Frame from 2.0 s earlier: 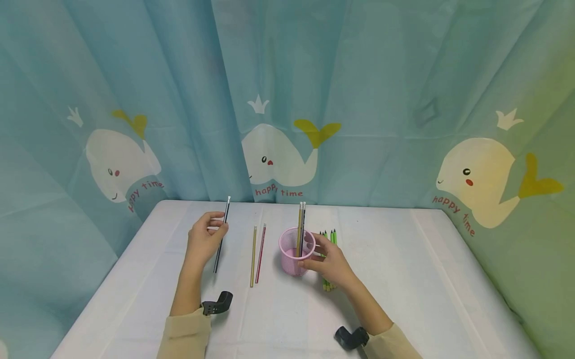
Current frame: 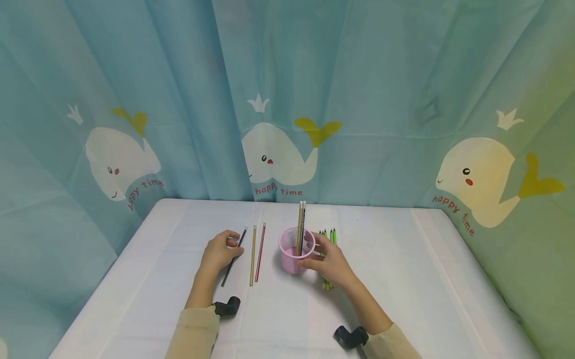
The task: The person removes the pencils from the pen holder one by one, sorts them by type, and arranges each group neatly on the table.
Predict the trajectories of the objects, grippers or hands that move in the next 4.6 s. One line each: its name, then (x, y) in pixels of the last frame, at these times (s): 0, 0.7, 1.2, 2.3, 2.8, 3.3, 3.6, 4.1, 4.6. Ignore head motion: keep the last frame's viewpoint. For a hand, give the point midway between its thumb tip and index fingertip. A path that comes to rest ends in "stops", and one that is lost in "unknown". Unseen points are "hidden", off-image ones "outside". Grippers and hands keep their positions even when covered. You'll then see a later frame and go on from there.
yellow pencil with eraser: (299, 228) (299, 228) (299, 228) (298, 230) (290, 231) (285, 233) (282, 233) (280, 230) (276, 228)
left hand: (239, 244) (242, 231) (266, 223) (298, 221) (291, 223) (286, 225) (283, 223) (281, 222) (277, 219)

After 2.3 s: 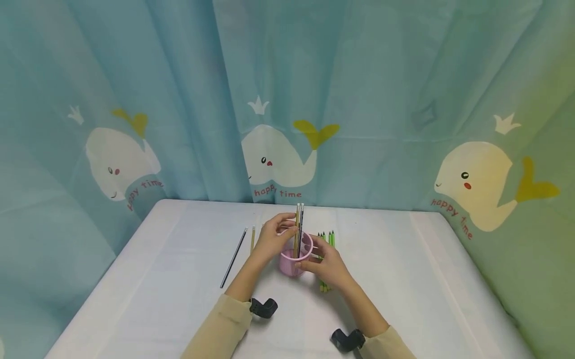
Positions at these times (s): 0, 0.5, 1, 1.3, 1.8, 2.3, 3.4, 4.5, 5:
yellow pencil with eraser: (296, 231) (289, 233) (284, 234) (281, 234) (278, 231) (274, 229) (269, 225) (258, 222) (258, 222)
left hand: (296, 222) (289, 224) (284, 226) (281, 225) (279, 223) (275, 220) (266, 214) (252, 207) (253, 209)

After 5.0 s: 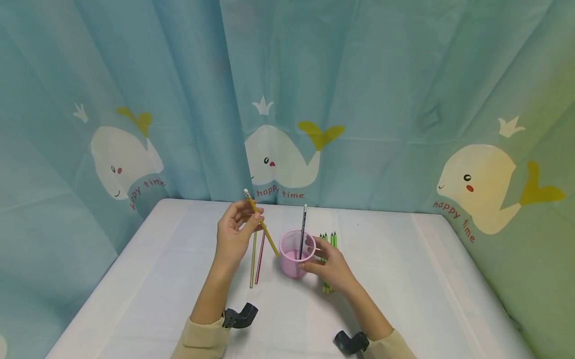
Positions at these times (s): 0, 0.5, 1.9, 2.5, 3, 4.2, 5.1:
yellow pencil with eraser: (261, 222) (262, 226) (231, 229) (226, 247) (223, 254) (225, 265) (226, 265)
left hand: (257, 209) (258, 210) (231, 209) (231, 223) (230, 232) (232, 242) (295, 231)

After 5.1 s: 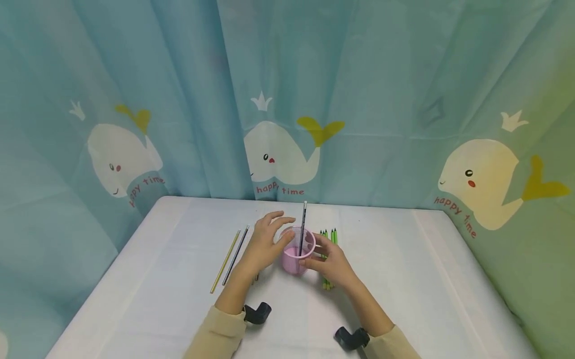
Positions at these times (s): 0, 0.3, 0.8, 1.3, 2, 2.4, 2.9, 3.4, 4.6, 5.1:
black pencil with eraser: (303, 229) (308, 232) (308, 231) (315, 243) (304, 235) (300, 233) (295, 227) (291, 225) (234, 208) (224, 216)
left hand: (294, 228) (307, 232) (309, 234) (316, 242) (310, 233) (307, 228) (298, 222) (293, 217) (232, 199) (224, 200)

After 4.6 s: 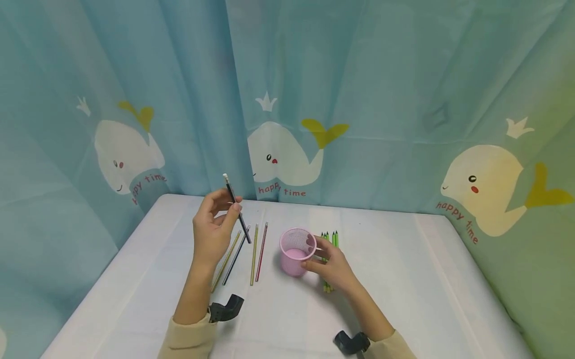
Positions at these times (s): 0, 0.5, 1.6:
black pencil with eraser: (237, 208) (226, 216) (217, 255)
left hand: (235, 199) (226, 200) (223, 236)

